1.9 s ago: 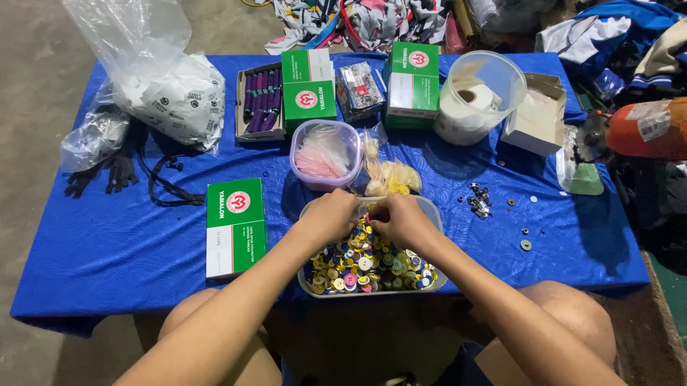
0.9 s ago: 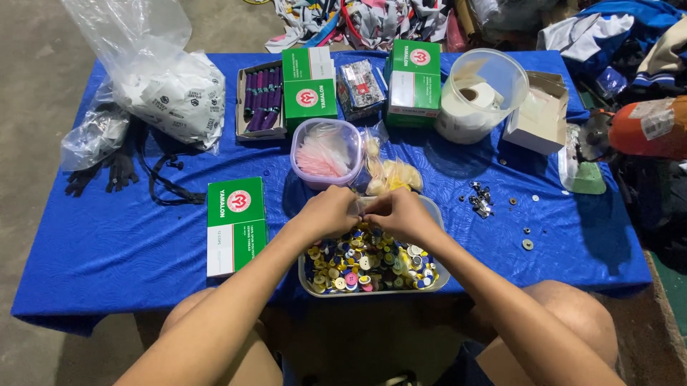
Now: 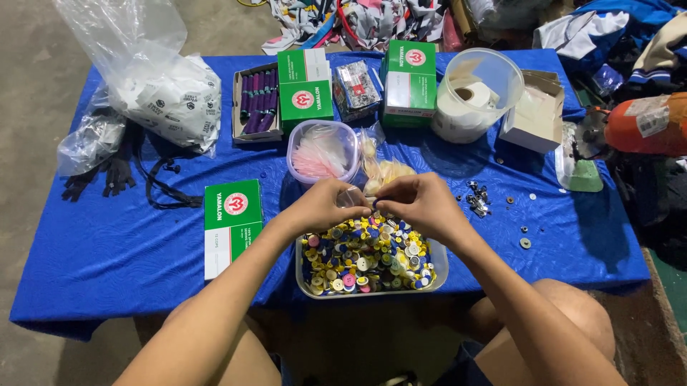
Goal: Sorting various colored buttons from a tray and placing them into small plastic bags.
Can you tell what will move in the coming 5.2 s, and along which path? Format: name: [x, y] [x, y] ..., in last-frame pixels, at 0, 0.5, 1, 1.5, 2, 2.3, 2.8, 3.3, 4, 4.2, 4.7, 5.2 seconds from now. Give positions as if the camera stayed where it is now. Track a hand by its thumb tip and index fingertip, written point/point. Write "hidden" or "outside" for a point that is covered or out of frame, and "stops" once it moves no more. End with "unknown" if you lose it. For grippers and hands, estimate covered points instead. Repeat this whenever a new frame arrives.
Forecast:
small clear plastic bag: [348, 198] [361, 201] [362, 209] [367, 194] [350, 183] hidden hidden hidden [367, 208] [364, 203] [361, 202] [366, 205]
blue button: hidden hidden hidden hidden hidden hidden hidden hidden [381, 216] [380, 209] [378, 211] [378, 200]
left hand: [370, 215]/[371, 209] [377, 207]/[382, 191] [378, 230]/[390, 175] [381, 218]/[384, 170] [359, 189]/[365, 184] [359, 219]/[360, 205] [358, 217]/[358, 214] [361, 222]/[360, 214] [378, 220]/[375, 216] [379, 215]/[376, 213] [376, 216]/[374, 213] [386, 224]/[389, 197]
right hand: [376, 209]/[372, 193] [382, 200]/[376, 184] [380, 214]/[367, 198] [384, 186]/[380, 176] [379, 237]/[368, 227] [380, 233]/[374, 231] [402, 226]/[399, 225] [390, 229]/[384, 222] [384, 218]/[379, 212] [383, 214]/[375, 206] [380, 214]/[376, 201] [381, 207]/[377, 195]

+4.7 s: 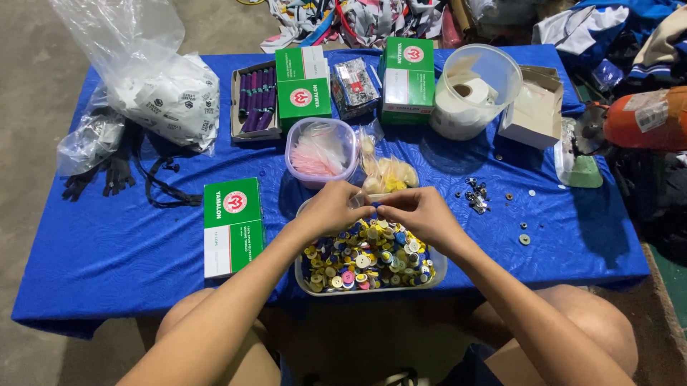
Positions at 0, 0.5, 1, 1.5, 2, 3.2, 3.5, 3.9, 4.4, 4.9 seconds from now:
small clear plastic bag: [359, 199] [364, 202] [364, 209] [366, 207] [389, 223] [367, 207] [369, 222] [382, 223] [359, 213] [347, 222]
left hand: [374, 214]/[372, 211] [384, 222]/[387, 195] [385, 225]/[393, 205] [383, 222]/[389, 212] [398, 240]/[394, 230] [380, 224]/[379, 198] [377, 237]/[379, 203] [394, 246]/[392, 207] [379, 223]/[365, 198] [355, 227]/[350, 218]
right hand: [378, 211]/[374, 199] [378, 204]/[375, 193] [377, 210]/[369, 200] [377, 206]/[366, 198] [392, 230]/[386, 214] [400, 239]/[400, 239] [408, 229]/[406, 229] [402, 227]/[398, 218] [403, 248]/[405, 244] [405, 239]/[404, 246]

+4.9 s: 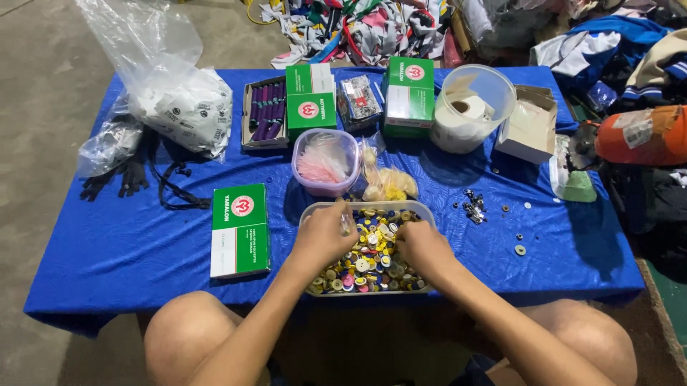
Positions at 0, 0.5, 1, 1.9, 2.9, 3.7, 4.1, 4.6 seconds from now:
blue button: hidden hidden hidden hidden [366, 220] [371, 208] [375, 207] [381, 201]
left hand: [353, 229]/[349, 221] [346, 237]/[354, 226] [373, 214]/[374, 208] [380, 216]/[367, 202] [361, 224]/[363, 218] [367, 207]/[369, 206] [368, 212]/[370, 206] [377, 226]/[371, 206]
right hand: [402, 244]/[401, 251] [390, 232]/[384, 230] [374, 220]/[371, 209] [390, 208]/[380, 197] [371, 228]/[365, 221] [368, 217]/[365, 201] [376, 213]/[374, 203] [382, 206]/[380, 194]

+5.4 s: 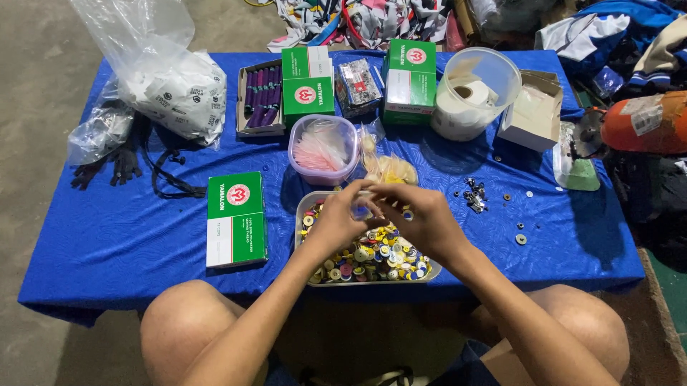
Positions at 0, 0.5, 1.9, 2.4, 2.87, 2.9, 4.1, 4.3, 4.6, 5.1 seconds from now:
small clear plastic bag: [363, 208] [349, 204] [343, 196] hidden hidden hidden [351, 251] [349, 255] [351, 259] [356, 257]
left hand: [386, 227]/[381, 188] [355, 209]/[356, 205] [354, 195]/[356, 190] [350, 220]/[352, 213] [352, 219]/[352, 215] [352, 220]/[353, 215] [362, 248]/[363, 248] [360, 247]/[362, 242] [364, 255]/[368, 247] [364, 256]/[366, 249]
right hand: [379, 206]/[366, 187] [382, 220]/[383, 217] [373, 204]/[365, 200] [360, 233]/[359, 230] [369, 225]/[367, 226] [371, 224]/[368, 226] [384, 262]/[379, 254] [382, 258]/[377, 252] [376, 252]/[378, 248] [381, 241]/[385, 236]

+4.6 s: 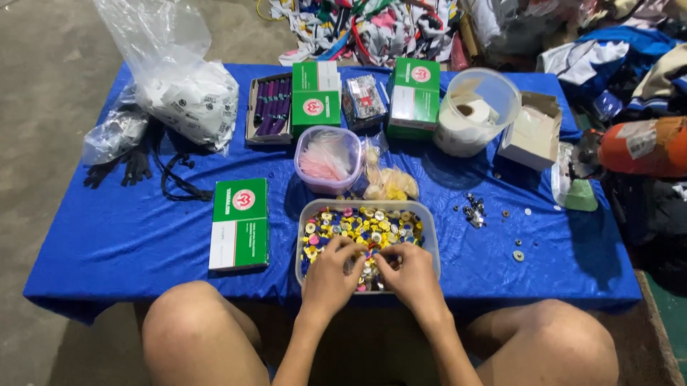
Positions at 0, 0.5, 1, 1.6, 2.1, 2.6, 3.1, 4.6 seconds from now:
small clear plastic bag: [351, 263] [356, 261] [355, 261] [357, 264] [349, 251] [350, 256] [350, 258] [342, 245]
blue button: hidden hidden [366, 256] [376, 253] [347, 255] [348, 259] [349, 259] hidden
left hand: [364, 259]/[368, 252] [364, 260]/[367, 253] [367, 263]/[365, 254] [367, 258]/[375, 239] [374, 260]/[359, 221] [363, 261]/[348, 209] [358, 268]/[350, 211] [361, 239]/[355, 244]
right hand: [376, 257]/[378, 253] [381, 246]/[385, 242] [383, 245]/[374, 239] [379, 240]/[364, 246] [397, 242]/[380, 227] [362, 258]/[349, 238] [349, 266]/[349, 248] [368, 270]/[371, 250]

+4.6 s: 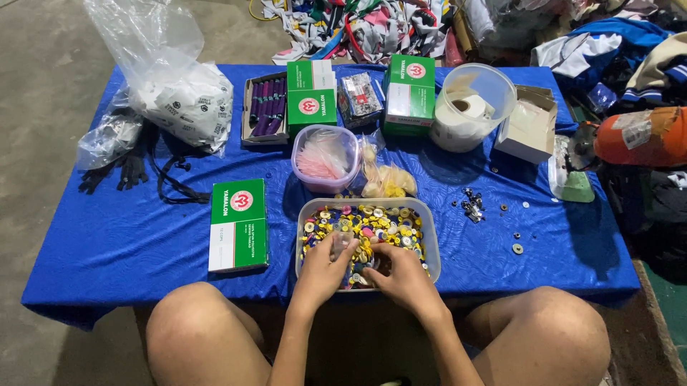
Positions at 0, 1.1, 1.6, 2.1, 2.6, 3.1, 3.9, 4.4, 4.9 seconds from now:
small clear plastic bag: [341, 246] [353, 253] stops
blue button: hidden [374, 248] [369, 248] [361, 257] hidden hidden hidden hidden hidden
left hand: [360, 239]/[354, 244] [370, 263]/[363, 239] [362, 273]/[361, 244] [364, 274]/[364, 243] [372, 264]/[359, 246] [356, 255]/[355, 246] [357, 256]/[359, 250] [359, 251]/[358, 246] [362, 252]/[364, 246]
right hand: [368, 270]/[370, 249] [374, 249]/[370, 238] [369, 253]/[368, 242] [369, 256]/[367, 247] [381, 261]/[377, 251] [386, 250]/[383, 241] [380, 240]/[382, 236] [384, 261]/[378, 255] [374, 251]/[368, 245]

